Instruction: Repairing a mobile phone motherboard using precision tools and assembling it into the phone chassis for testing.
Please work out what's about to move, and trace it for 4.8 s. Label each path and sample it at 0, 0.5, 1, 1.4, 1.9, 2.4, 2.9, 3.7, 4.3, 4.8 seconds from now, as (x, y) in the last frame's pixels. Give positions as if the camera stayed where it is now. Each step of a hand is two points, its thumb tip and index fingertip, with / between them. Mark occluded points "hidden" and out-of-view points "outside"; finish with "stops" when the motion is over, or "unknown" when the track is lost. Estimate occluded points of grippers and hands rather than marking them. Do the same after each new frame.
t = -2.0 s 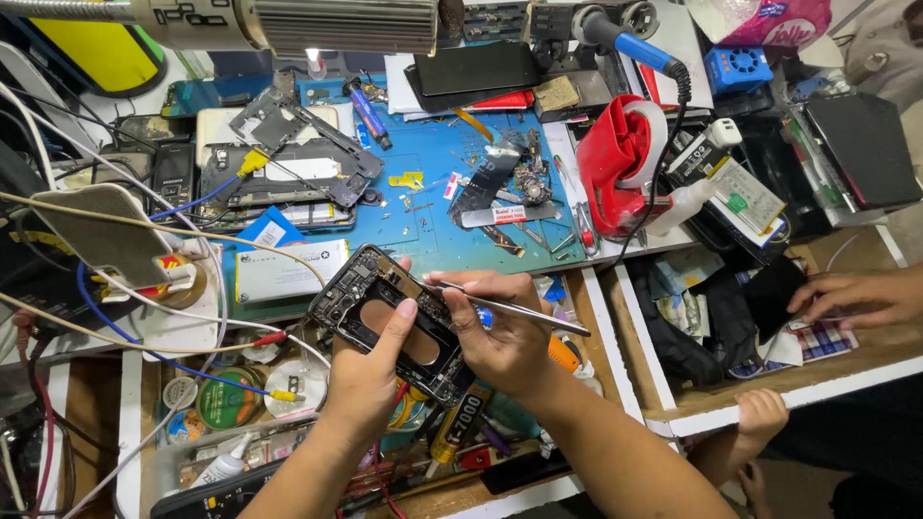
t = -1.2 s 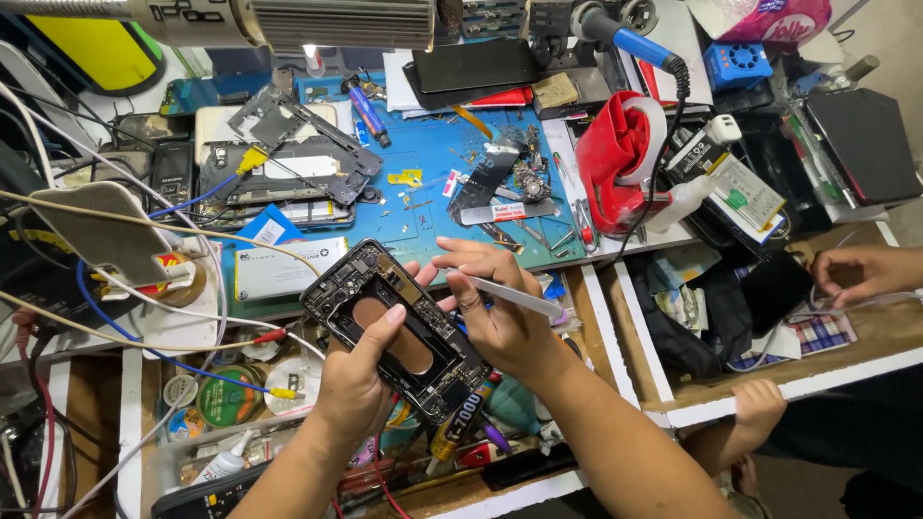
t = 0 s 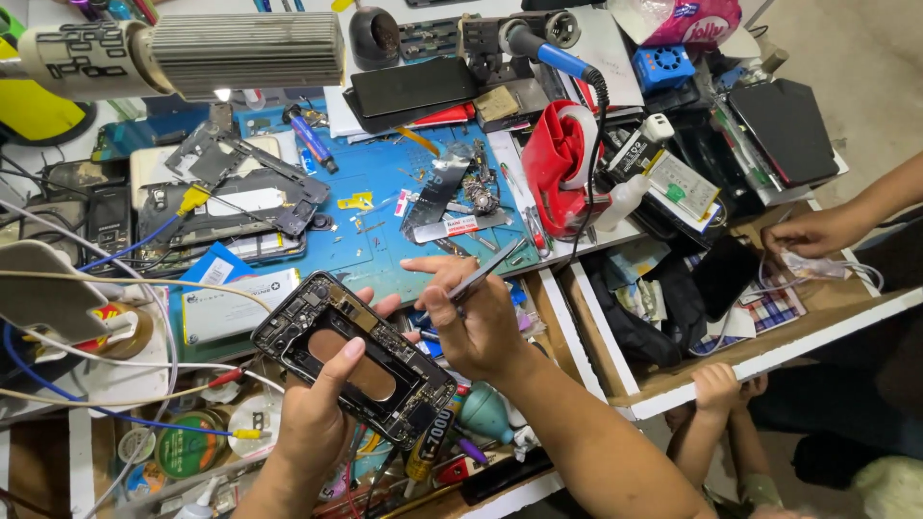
opened phone chassis with copper plate: (353, 362) (351, 353) (353, 354) (362, 353) (369, 354) (372, 354) (374, 356) (374, 359) stops
metal tweezers: (479, 274) (497, 293) (460, 306) (467, 306) (464, 309) (455, 329) (459, 322) (466, 319) (460, 326) (481, 305)
left hand: (357, 342)/(370, 292) (350, 325)/(347, 282) (357, 317)/(362, 291) (362, 317)/(367, 292) (373, 321)/(374, 296) (376, 326)/(373, 292) (381, 332)/(369, 291) (382, 333)/(389, 321) (397, 339)/(385, 394) (388, 333)/(405, 319)
right hand: (433, 293)/(430, 297) (458, 276)/(458, 252) (406, 304)/(413, 287) (406, 302)/(421, 295) (400, 304)/(415, 299) (390, 310)/(402, 309) (401, 314)/(411, 307) (408, 311)/(420, 306) (401, 314)/(411, 308) (417, 296)/(436, 281)

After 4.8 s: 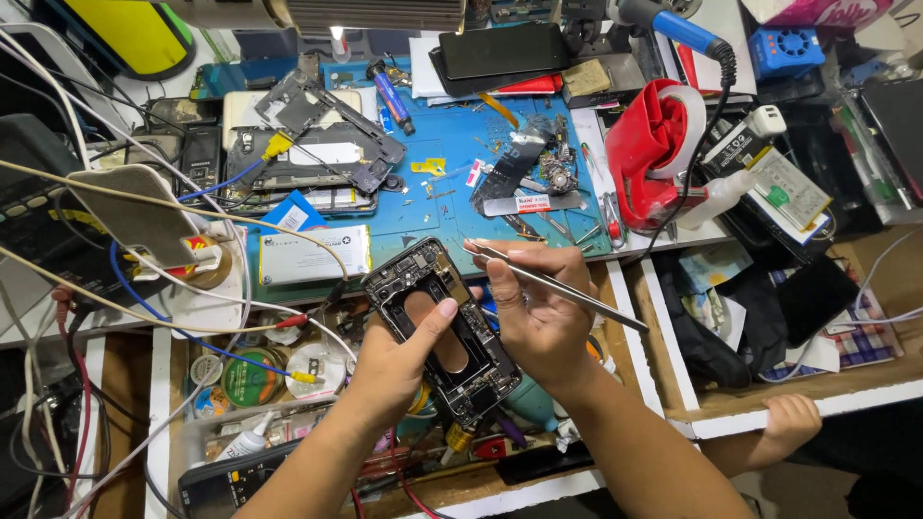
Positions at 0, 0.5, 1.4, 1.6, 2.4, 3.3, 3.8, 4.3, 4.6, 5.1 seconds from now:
opened phone chassis with copper plate: (440, 330) (426, 339) (426, 354) (425, 354) (415, 357) (417, 356) (416, 356) (423, 358) stops
metal tweezers: (558, 288) (555, 258) (549, 261) (550, 259) (548, 260) (534, 298) (551, 277) (551, 282) (546, 279) (546, 271)
left hand: (452, 304)/(467, 292) (405, 292)/(454, 293) (371, 277)/(425, 240) (372, 277)/(423, 239) (369, 273)/(431, 240) (367, 271)/(431, 242) (368, 271)/(436, 242) (386, 273)/(450, 249) (390, 276)/(448, 252) (394, 275)/(452, 253)
right hand: (491, 270)/(514, 256) (499, 237)/(508, 227) (492, 261)/(501, 257) (494, 260)/(501, 256) (492, 263)/(502, 258) (476, 285)/(478, 279) (491, 266)/(502, 262) (484, 276)/(495, 271) stops

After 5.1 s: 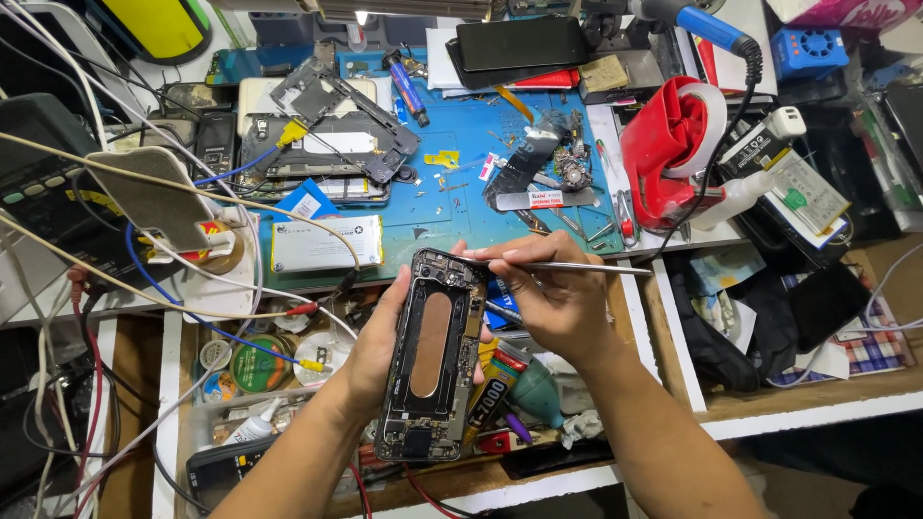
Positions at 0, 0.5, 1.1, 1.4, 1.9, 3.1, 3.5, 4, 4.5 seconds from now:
left hand: (408, 265)/(467, 245) (406, 263)/(467, 243) (399, 267)/(469, 249) (411, 274)/(470, 248) (412, 275)/(468, 250) (410, 272)/(471, 257) (407, 273)/(473, 256) (416, 277)/(473, 290) (408, 271)/(466, 248)
right hand: (497, 268)/(508, 262) (502, 261)/(517, 257) (507, 262)/(521, 257) (506, 262)/(523, 257) (504, 263)/(520, 259) (497, 270)/(509, 261) (505, 264)/(522, 257) (478, 266)/(496, 267) (494, 271)/(504, 266)

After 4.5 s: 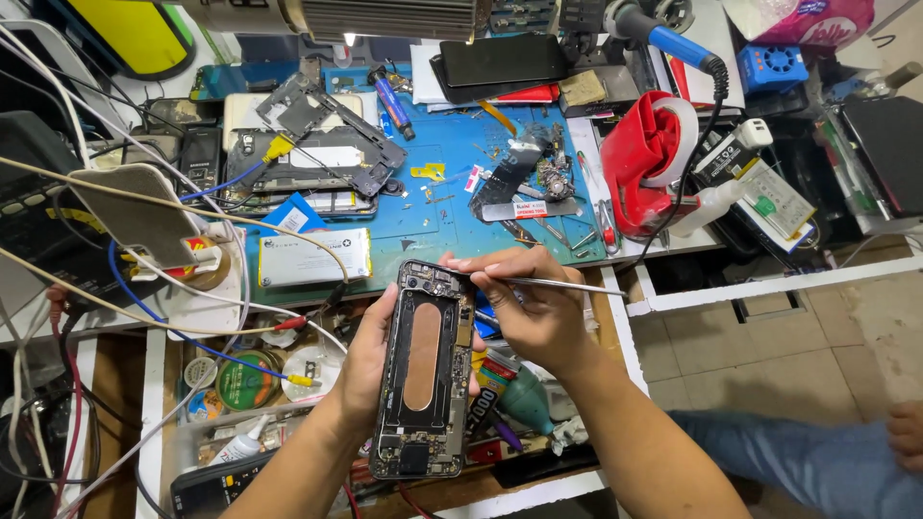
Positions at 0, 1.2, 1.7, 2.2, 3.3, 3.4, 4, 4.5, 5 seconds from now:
metal tweezers: (545, 283) (557, 266) (543, 309) (547, 284) (566, 263) (546, 276) (550, 303) (544, 290) (557, 258)
left hand: (395, 283)/(451, 259) (398, 294)/(464, 292) (398, 288)/(465, 299) (394, 280)/(466, 279) (373, 285)/(444, 252) (370, 282)/(442, 250) (375, 280)/(445, 251) stops
right hand: (480, 280)/(490, 276) (480, 265)/(502, 261) (463, 284)/(479, 288) (472, 273)/(487, 277) (497, 254)/(518, 251) (486, 267)/(507, 265) (473, 278)/(487, 285) (478, 273)/(491, 279) (484, 266)/(501, 270)

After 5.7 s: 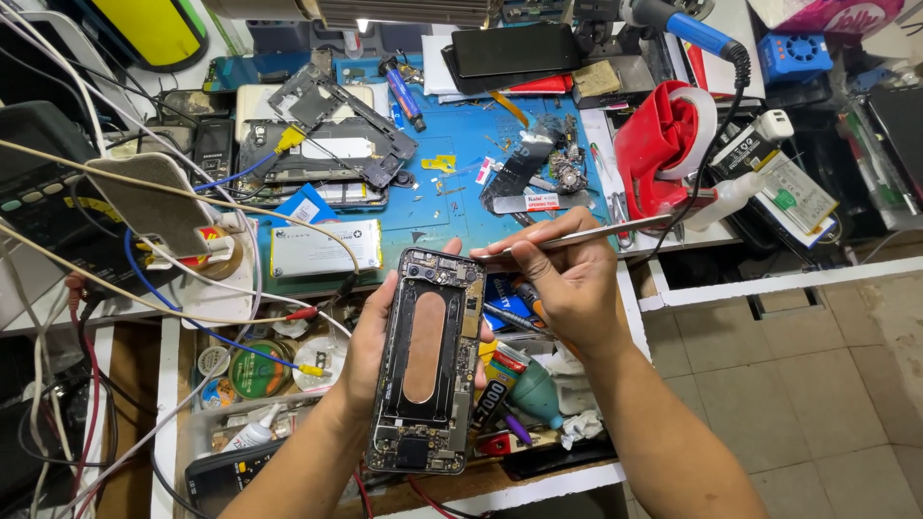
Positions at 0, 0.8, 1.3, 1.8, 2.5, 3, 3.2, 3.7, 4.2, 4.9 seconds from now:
opened phone chassis with copper plate: (425, 359) (435, 360) (436, 365) (433, 368) (436, 361) (435, 353) (424, 337) (430, 323) (448, 312) (462, 302)
metal tweezers: (577, 238) (561, 296) (563, 258) (567, 243) (568, 246) (601, 249) (600, 248) (622, 239) (574, 177) (584, 165)
left hand: (392, 270)/(464, 242) (398, 278)/(469, 260) (408, 274)/(472, 250) (406, 277)/(473, 253) (407, 270)/(480, 268) (374, 270)/(466, 248) (347, 263)/(472, 269) (336, 266)/(465, 263) (427, 277)/(430, 270) (444, 297)/(449, 270)
right hand: (514, 242)/(528, 245) (481, 272)/(497, 275) (493, 260)/(508, 264) (498, 255)/(515, 255) (511, 247)/(530, 239) (541, 230)/(558, 222) (540, 230)/(559, 223) (554, 224)/(579, 197) (579, 187)/(592, 178) (593, 197)/(602, 191)

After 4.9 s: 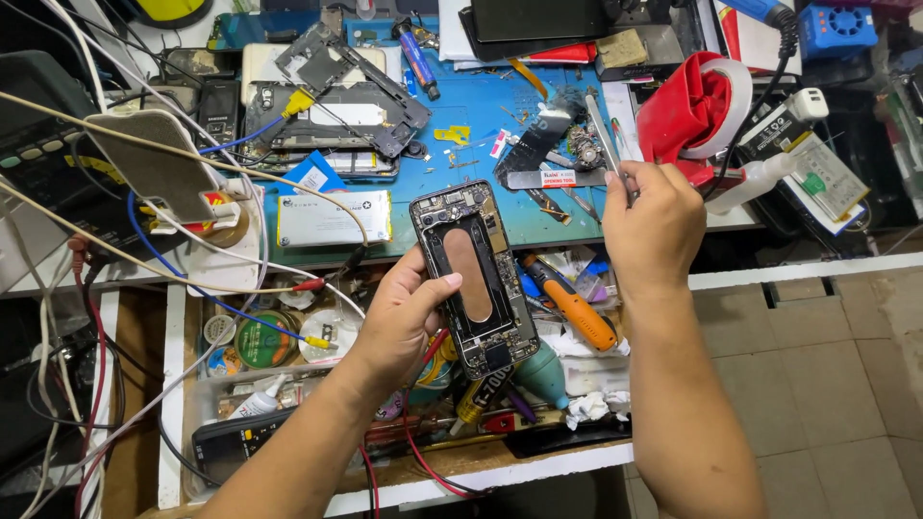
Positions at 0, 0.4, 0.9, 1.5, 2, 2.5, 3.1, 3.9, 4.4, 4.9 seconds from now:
opened phone chassis with copper plate: (475, 280) (494, 290) (480, 250) (518, 205) (491, 227) stops
metal tweezers: (604, 141) (621, 156) (618, 169) stops
teal smartphone: hidden hidden hidden hidden hidden (921, 144) (921, 144) (921, 144) (919, 151) outside
left hand: (457, 274)/(462, 247) (469, 288)/(460, 235) (462, 283)/(458, 215) (537, 380)/(555, 328) (539, 376)/(559, 324) (509, 331)/(468, 358) (494, 335)/(456, 352) (494, 333)/(461, 350) (500, 335)/(477, 353) (502, 334)/(496, 352)
right hand: (614, 175)/(624, 168) (613, 164)/(624, 161) (467, 295)/(511, 189) (524, 246)/(542, 157) (565, 249)/(575, 219) (885, 210)/(915, 178) outside (899, 231)/(890, 199) (911, 245)/(893, 203) outside

